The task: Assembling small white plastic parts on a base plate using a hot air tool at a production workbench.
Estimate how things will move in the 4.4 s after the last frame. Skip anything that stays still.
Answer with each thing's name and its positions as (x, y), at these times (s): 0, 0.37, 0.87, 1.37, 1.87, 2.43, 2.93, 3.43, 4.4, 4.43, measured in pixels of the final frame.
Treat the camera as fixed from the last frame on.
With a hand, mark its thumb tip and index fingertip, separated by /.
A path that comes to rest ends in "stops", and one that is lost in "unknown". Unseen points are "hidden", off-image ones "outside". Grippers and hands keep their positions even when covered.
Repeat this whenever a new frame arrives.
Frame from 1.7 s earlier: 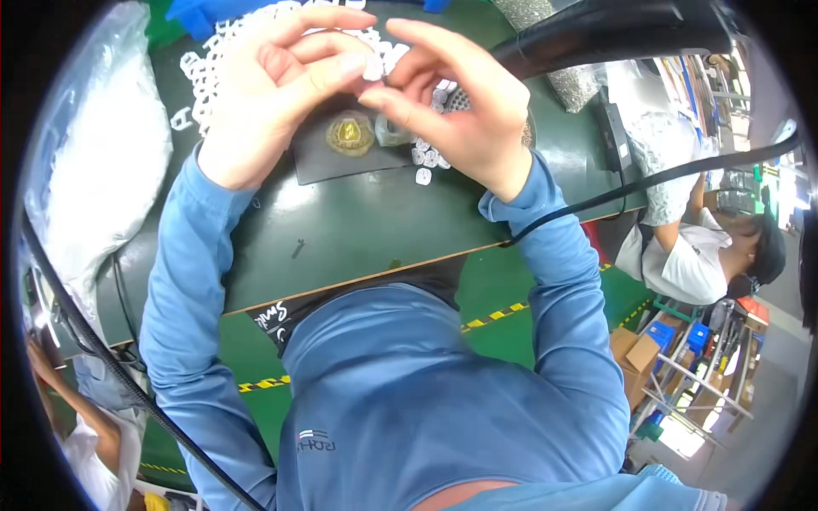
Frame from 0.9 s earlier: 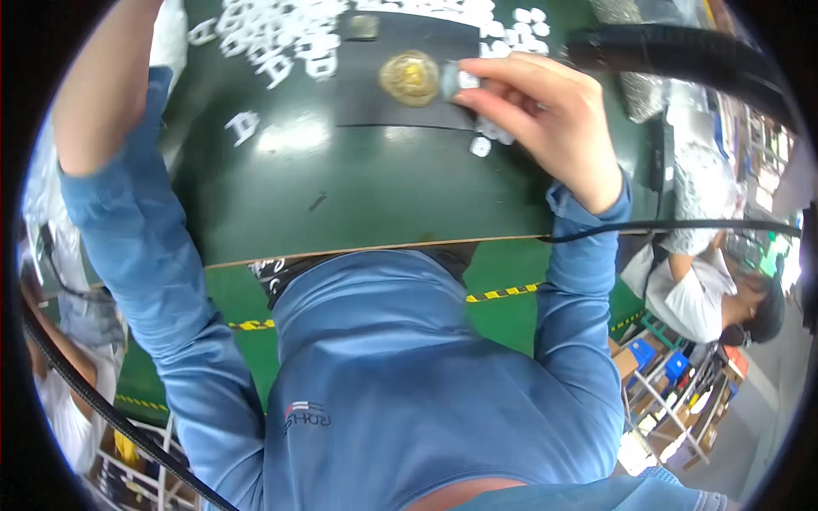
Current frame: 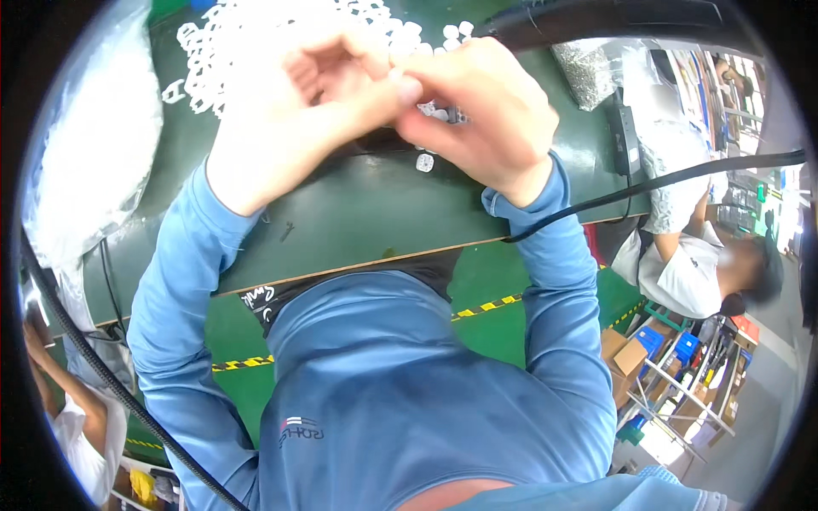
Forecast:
black corded electric screwdriver: (607, 19) hidden hidden hidden hidden (564, 110) (642, 158) (639, 164) (475, 80) (474, 81)
white plastic bracket: hidden (391, 68) (418, 117) (409, 89) (405, 86) (398, 79) (399, 85) (403, 87) stops
left hand: (395, 93)/(387, 75) (346, 88)/(377, 39) (376, 107)/(422, 90) (326, 1)/(336, 11) (401, 108)/(407, 51) (400, 99)/(400, 70) (400, 109)/(406, 74) (403, 105)/(409, 72) (398, 109)/(404, 76) (398, 110)/(403, 76)
right hand: (393, 102)/(386, 56) (387, 88)/(384, 52) (382, 158)/(347, 67) (402, 119)/(404, 74) (467, 130)/(472, 98) (672, 104)/outside (715, 276)/(649, 113) (706, 289)/(652, 122) unknown

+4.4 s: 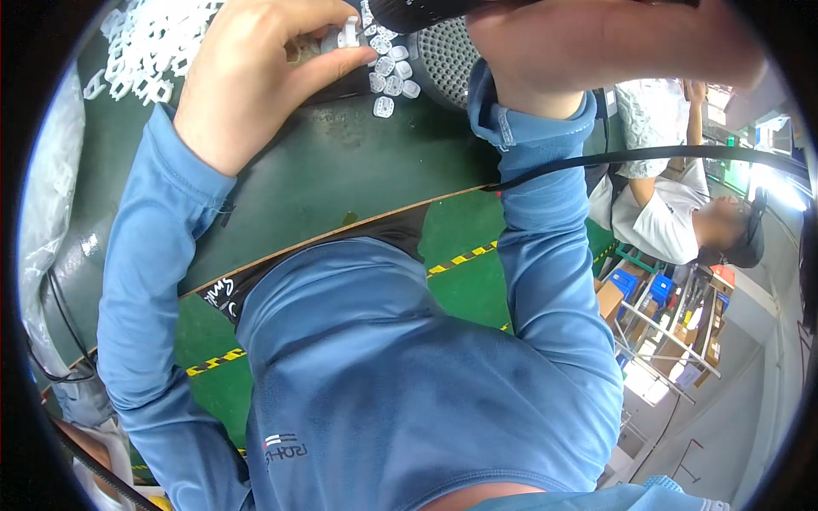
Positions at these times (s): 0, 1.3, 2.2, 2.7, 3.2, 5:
black corded electric screwdriver: (441, 10) (610, 69) (602, 18) outside outside outside
small white square plastic cap: (348, 41) (340, 38) (349, 36) (364, 32) hidden hidden
left hand: (342, 63)/(346, 23) (340, 50)/(340, 16) (354, 58)/(344, 23) (353, 45)/(347, 19) (360, 50)/(333, 29) unknown

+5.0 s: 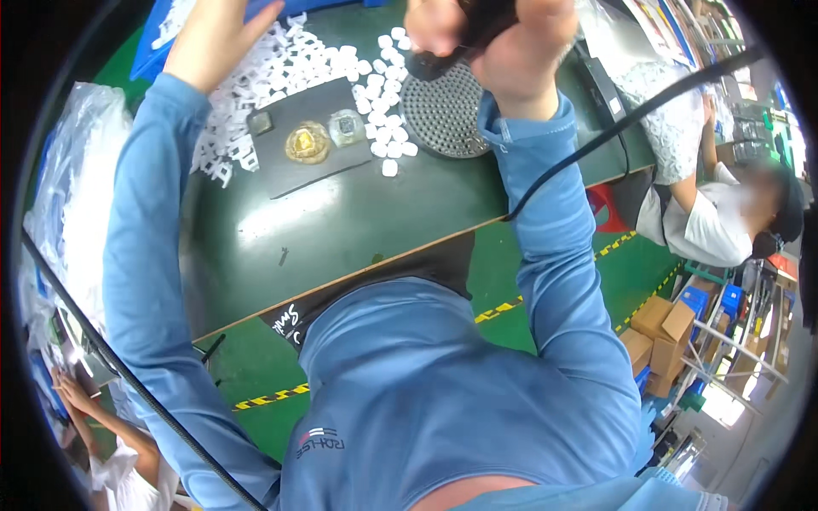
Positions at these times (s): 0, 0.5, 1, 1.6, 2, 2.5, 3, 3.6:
black corded electric screwdriver: (476, 28) (449, 42) (450, 27) stops
small white square plastic cap: hidden hidden (334, 59) (356, 114) (353, 115) stops
left hand: (271, 3)/outside (373, 44)/(382, 41) (306, 61)/(335, 52) (231, 66)/(239, 47) (199, 62)/(215, 48) (324, 26)/(324, 12) (301, 47)/(280, 33) (290, 73)/(249, 31)
right hand: outside outside (439, 105)/(446, 61) (361, 134)/(359, 105) (354, 125)/(356, 108) (352, 118)/(358, 112) (345, 110)/(341, 92) (376, 135)/(360, 99)

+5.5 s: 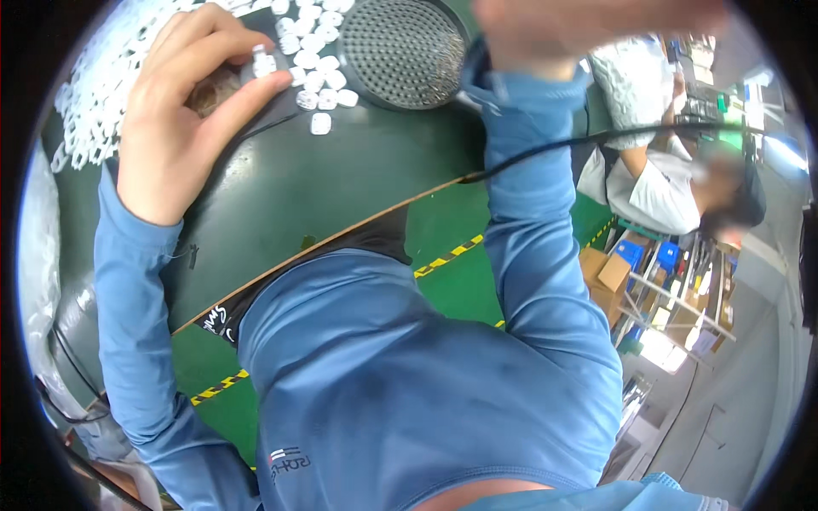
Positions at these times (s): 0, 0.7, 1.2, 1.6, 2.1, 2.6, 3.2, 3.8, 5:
left hand: (263, 80)/(260, 45) (251, 99)/(259, 58) (249, 99)/(257, 60) (249, 91)/(254, 53) (273, 84)/(261, 48) (272, 94)/(261, 54) (268, 98)/(255, 60) (258, 91)/(249, 57) (248, 91)/(246, 57)

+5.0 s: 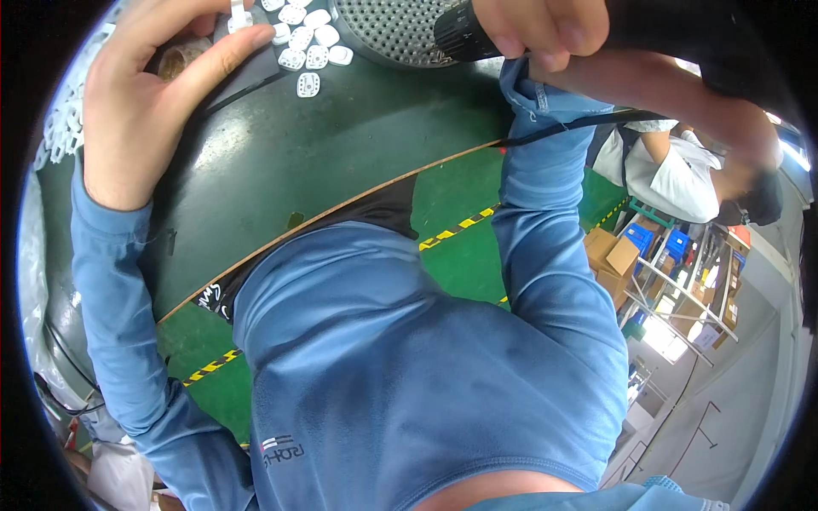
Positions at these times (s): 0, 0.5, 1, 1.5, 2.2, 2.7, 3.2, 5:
small white square plastic cap: (240, 23) hidden hidden hidden outside outside hidden hidden
white plastic bracket: (238, 10) hidden hidden hidden outside outside hidden hidden
left hand: (231, 47)/(229, 10) (271, 29)/(243, 9) (283, 21)/(249, 6) (280, 23)/(242, 12) (256, 27)/outside outside unknown

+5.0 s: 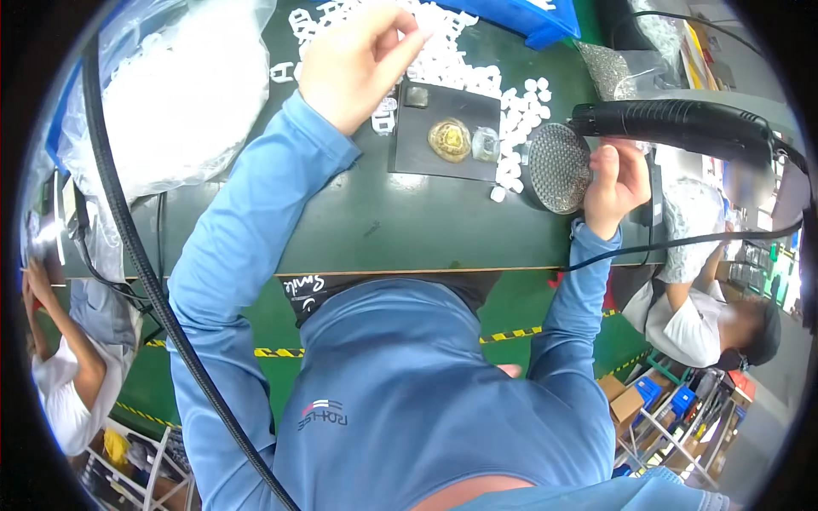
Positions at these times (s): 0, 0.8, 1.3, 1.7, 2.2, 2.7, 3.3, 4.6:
white plastic bracket: hidden (440, 45) (480, 84) (500, 81) (442, 63) hidden hidden (399, 43)
left hand: (421, 38)/(409, 32) (446, 47)/(437, 59) (461, 88)/(465, 89) (461, 113)/(481, 75) (437, 70)/(451, 49) (398, 30)/(405, 13) (353, 35)/(357, 20) (395, 50)/(401, 32)
right hand: (601, 142)/(603, 140) (454, 111)/(485, 42) (473, 122)/(495, 80) (481, 103)/(487, 71) (483, 91)/(483, 63) (480, 70)/(470, 51) (459, 93)/(454, 76) (483, 131)/(485, 130)

